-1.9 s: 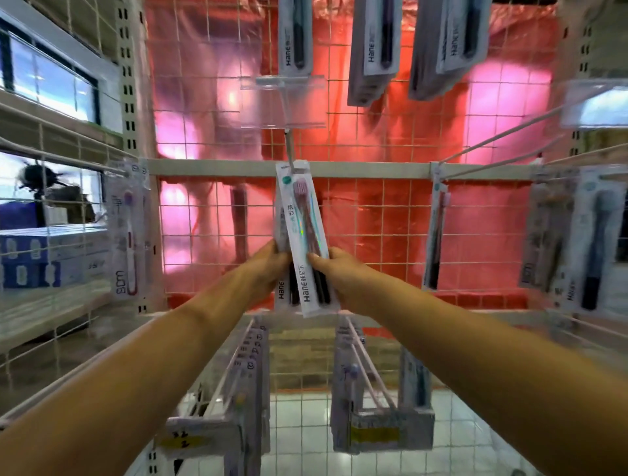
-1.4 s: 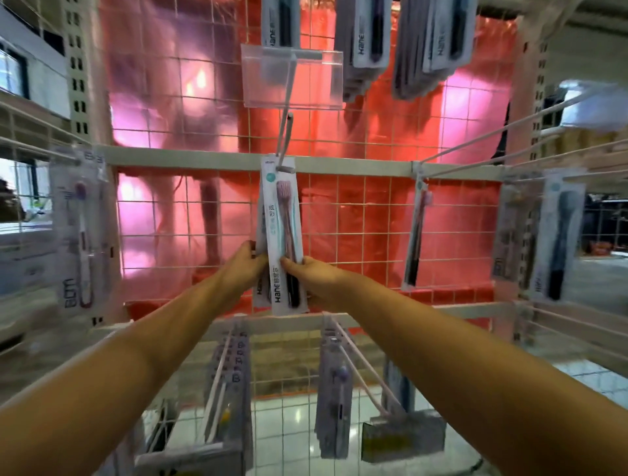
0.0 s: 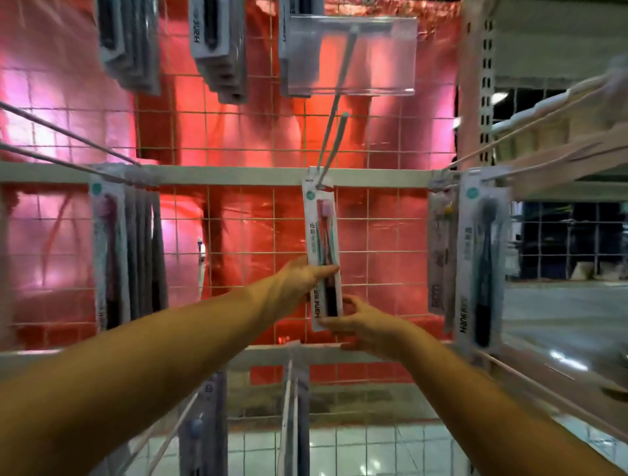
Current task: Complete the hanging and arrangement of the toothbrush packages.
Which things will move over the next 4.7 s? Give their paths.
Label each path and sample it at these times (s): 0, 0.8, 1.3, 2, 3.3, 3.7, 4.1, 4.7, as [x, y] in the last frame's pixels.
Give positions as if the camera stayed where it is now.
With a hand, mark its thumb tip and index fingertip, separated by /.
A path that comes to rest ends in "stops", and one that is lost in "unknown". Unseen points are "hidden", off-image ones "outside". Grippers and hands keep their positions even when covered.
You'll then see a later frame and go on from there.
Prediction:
pink toothbrush in white Hane pack: [324, 255] [250, 215] [21, 254] outside [82, 240] stops
blue toothbrush in white Hane pack: [483, 263] [483, 263] [483, 263] [483, 263] [483, 263] [483, 263] [483, 263] [513, 258]
yellow-green bristle toothbrush in BDM pack: [444, 257] [444, 257] [444, 257] [444, 257] [444, 257] [444, 257] [444, 257] [457, 255]
left hand: [339, 268]/[334, 267] [255, 273]/[265, 256] [4, 323]/[55, 290] outside/[17, 280] [198, 386]/[169, 393] [425, 290]/[413, 305] [454, 259]/[445, 260] [474, 223]/[490, 249]
right hand: [319, 326]/[322, 304] [326, 342]/[320, 335] [203, 357]/[195, 353] [186, 405]/[173, 404] [363, 343]/[354, 330] [486, 289]/[493, 275] [467, 286]/[497, 261] [501, 291]/[493, 276]

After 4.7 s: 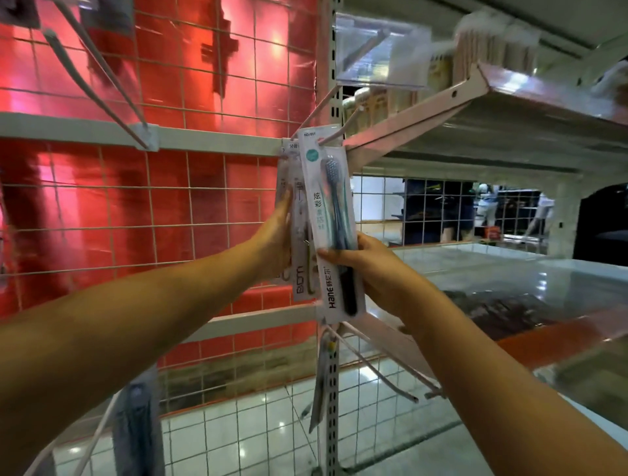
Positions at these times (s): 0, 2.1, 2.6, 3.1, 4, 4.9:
blue toothbrush in white Hane pack: [332, 224] hidden hidden outside outside [146, 453]
yellow-green bristle toothbrush in BDM pack: [302, 224] hidden hidden outside outside outside

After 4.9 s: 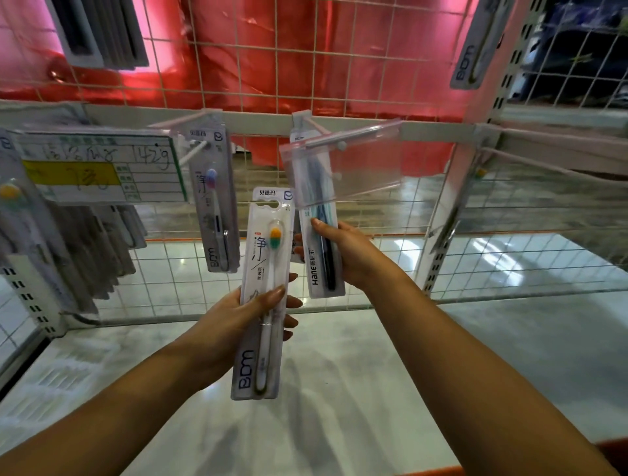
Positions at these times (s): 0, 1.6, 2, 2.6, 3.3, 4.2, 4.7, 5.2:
blue toothbrush in white Hane pack: [318, 218] [302, 205] stops
yellow-green bristle toothbrush in BDM pack: [263, 292] hidden hidden [33, 406] outside hidden hidden hidden

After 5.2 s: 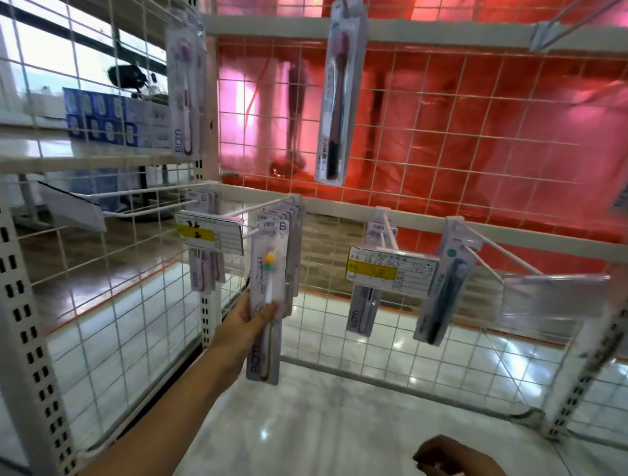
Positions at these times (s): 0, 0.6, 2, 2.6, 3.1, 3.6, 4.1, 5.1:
yellow-green bristle toothbrush in BDM pack: hidden [272, 298] [261, 300] [265, 297] [266, 283] [268, 288] hidden hidden

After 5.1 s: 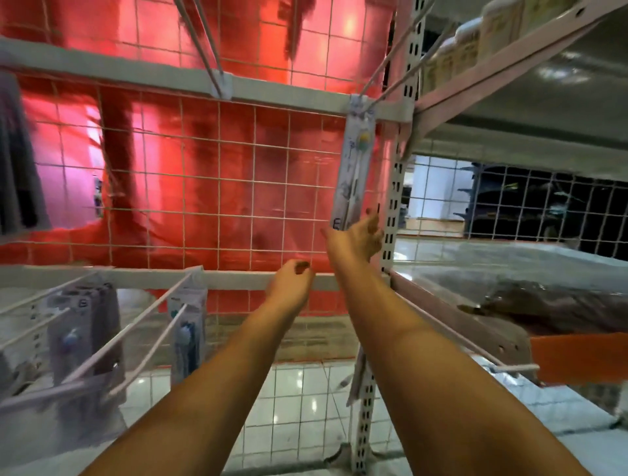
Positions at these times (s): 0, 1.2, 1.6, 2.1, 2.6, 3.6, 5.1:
yellow-green bristle toothbrush in BDM pack: [353, 169] [355, 172] [396, 163] [384, 423] [458, 431] [447, 419] outside
yellow-green bristle toothbrush in BDM pack: [357, 373] [357, 373] [357, 373] [357, 373] [357, 373] [401, 369] outside
left hand: [310, 264]/[311, 262] [308, 323]/[313, 312] [316, 329]/[322, 317] [302, 437]/[309, 420] outside [403, 377]/[402, 367] outside
right hand: [326, 223]/[371, 209] [332, 203]/[350, 190] [339, 216]/[382, 207] outside/[379, 443] outside/[450, 472] outside/[453, 442] outside

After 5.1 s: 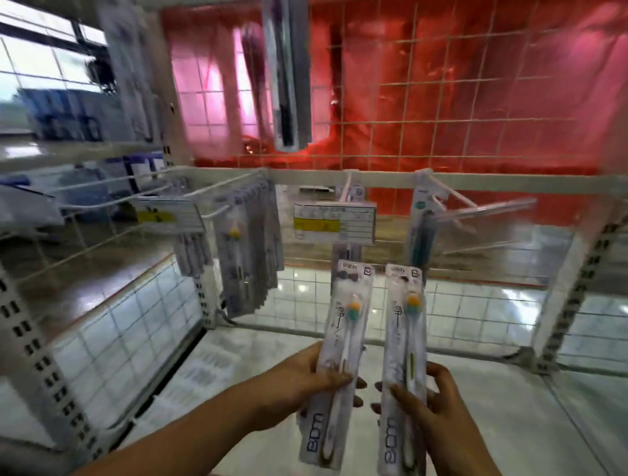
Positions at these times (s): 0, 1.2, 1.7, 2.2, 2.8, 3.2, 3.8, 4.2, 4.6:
yellow-green bristle toothbrush in BDM pack: [403, 371] [290, 310] [258, 273] [258, 291] [249, 289] [246, 281] [246, 281] [246, 281] hidden
yellow-green bristle toothbrush in BDM pack: [339, 365] [224, 273] [229, 271] [217, 287] [209, 298] hidden hidden hidden hidden
left hand: [351, 374]/[355, 351] [248, 278]/[247, 283] [242, 274]/[261, 271] [235, 284]/[247, 283] [228, 313]/[235, 317] unknown
right hand: [384, 387]/[398, 367] [261, 322]/[274, 298] [236, 291]/[242, 267] [221, 291]/[232, 266] [208, 309]/[233, 288] unknown

